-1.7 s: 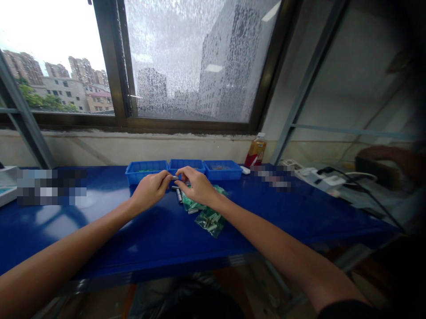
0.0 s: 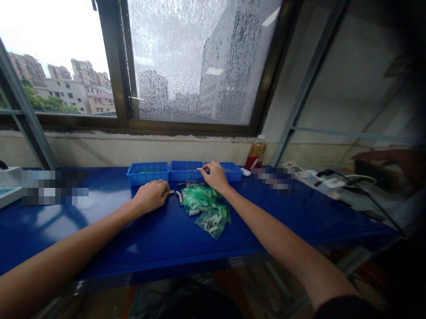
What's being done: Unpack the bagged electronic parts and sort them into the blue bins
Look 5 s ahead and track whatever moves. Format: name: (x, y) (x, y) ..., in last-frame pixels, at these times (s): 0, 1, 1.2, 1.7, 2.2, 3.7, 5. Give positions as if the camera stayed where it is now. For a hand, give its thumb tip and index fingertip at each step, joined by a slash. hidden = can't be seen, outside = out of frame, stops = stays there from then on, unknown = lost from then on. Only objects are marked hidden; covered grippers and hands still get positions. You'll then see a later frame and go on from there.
small white cylindrical part: (171, 192) (176, 185) (176, 184) (177, 180) stops
left hand: (168, 192)/(168, 192) (172, 180)/(171, 188) (173, 180)/(174, 185) (174, 181)/(175, 181) stops
right hand: (201, 169)/(202, 170) (177, 190)/(179, 185) (177, 187)/(179, 184) (177, 186)/(178, 182) (178, 181)/(180, 183) (178, 184)/(177, 177) (179, 180)/(179, 179)

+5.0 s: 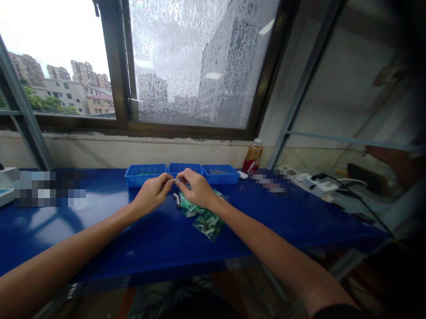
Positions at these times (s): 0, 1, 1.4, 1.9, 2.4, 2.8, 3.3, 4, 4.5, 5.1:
small white cylindrical part: (175, 196) (176, 189) (176, 185) (176, 182) stops
right hand: (177, 182)/(177, 181) (196, 173)/(197, 172) (175, 191)/(176, 186) (177, 183)/(179, 186) (177, 182)/(178, 184) (177, 185)/(177, 181) (178, 181)/(178, 184) stops

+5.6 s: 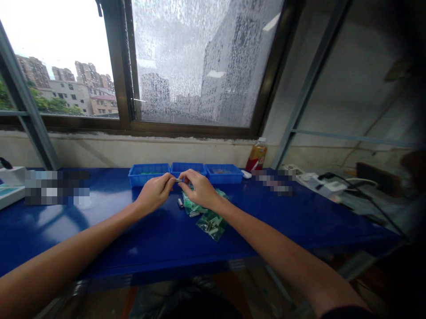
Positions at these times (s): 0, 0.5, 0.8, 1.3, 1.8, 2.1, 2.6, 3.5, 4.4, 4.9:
small white cylindrical part: (178, 180) (179, 179) (180, 176) (200, 171) (201, 170) hidden hidden hidden hidden hidden
small white cylindrical part: (180, 202) (180, 202) (180, 202) (179, 202) (181, 201) (180, 188) (180, 183) stops
left hand: (175, 179)/(175, 183) (175, 180)/(176, 181) (177, 185)/(176, 191) (177, 204)/(180, 204) (178, 198)/(181, 202) (177, 188)/(179, 188) (176, 183)/(176, 185) (176, 182)/(178, 181) (179, 183)/(176, 189) (176, 180)/(174, 190)
right hand: (180, 183)/(180, 181) (179, 183)/(180, 178) (185, 177)/(185, 179) (201, 170)/(204, 173) (202, 170)/(204, 173) (204, 170)/(204, 172) (178, 190)/(178, 183) (179, 185)/(180, 182) stops

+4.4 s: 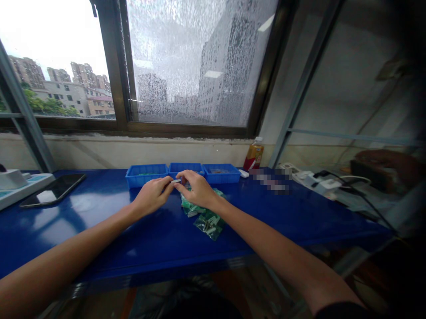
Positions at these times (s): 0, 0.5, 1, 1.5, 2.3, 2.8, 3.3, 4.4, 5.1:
left hand: (176, 183)/(174, 189) (173, 180)/(171, 190) (174, 181)/(175, 183) (175, 181)/(176, 183) (175, 182)/(175, 182) (175, 184)/(178, 177) (172, 181)/(175, 183) (174, 181)/(175, 184) (174, 181)/(174, 187)

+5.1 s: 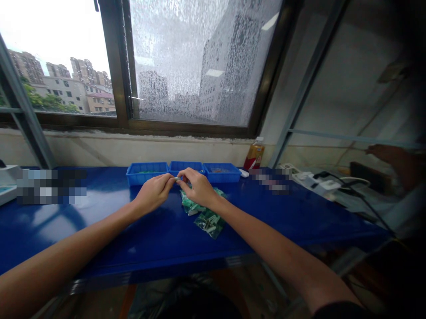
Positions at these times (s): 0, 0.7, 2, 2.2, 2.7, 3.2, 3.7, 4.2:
small clear plastic bag: hidden hidden hidden hidden (191, 184) (186, 176) (176, 180) (180, 175)
left hand: (175, 179)/(174, 185) (174, 179)/(174, 184) (176, 180)/(176, 179) (178, 186)/(178, 186) (179, 188)/(181, 185) (179, 186)/(186, 180) (175, 173)/(177, 182) (178, 183)/(177, 183)
right hand: (178, 181)/(178, 180) (178, 182)/(177, 179) (177, 180)/(178, 178) (184, 173)/(186, 174) (197, 169)/(199, 171) (185, 170)/(184, 173) (181, 181)/(178, 182) (178, 174)/(176, 183)

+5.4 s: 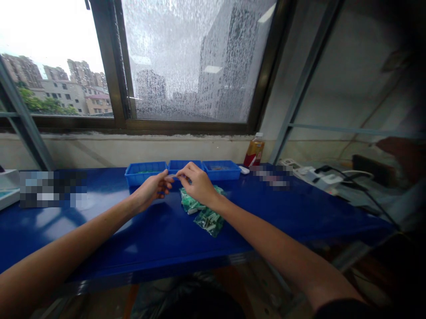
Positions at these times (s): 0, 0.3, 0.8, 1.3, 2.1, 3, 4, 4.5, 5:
small clear plastic bag: (173, 176) (174, 176) (177, 176) (173, 171) (173, 170) (199, 163) hidden hidden hidden
green bag of parts: (188, 199) (188, 199) (188, 199) (188, 199) (188, 199) (188, 199) (182, 190) (181, 183) (182, 177)
left hand: (169, 172)/(172, 183) (173, 178)/(170, 178) (176, 177)/(177, 182) (171, 175)/(168, 175) (171, 176)/(170, 175) (185, 203)/(188, 200) (177, 193)/(178, 193) (175, 175)/(176, 184) (175, 186)/(178, 182)
right hand: (180, 176)/(175, 177) (179, 180)/(175, 181) (179, 177)/(174, 178) (176, 176)/(176, 179) (182, 181)/(174, 179) (203, 164)/(199, 162) (181, 195)/(177, 182) (180, 184)/(176, 183) (179, 171)/(178, 180)

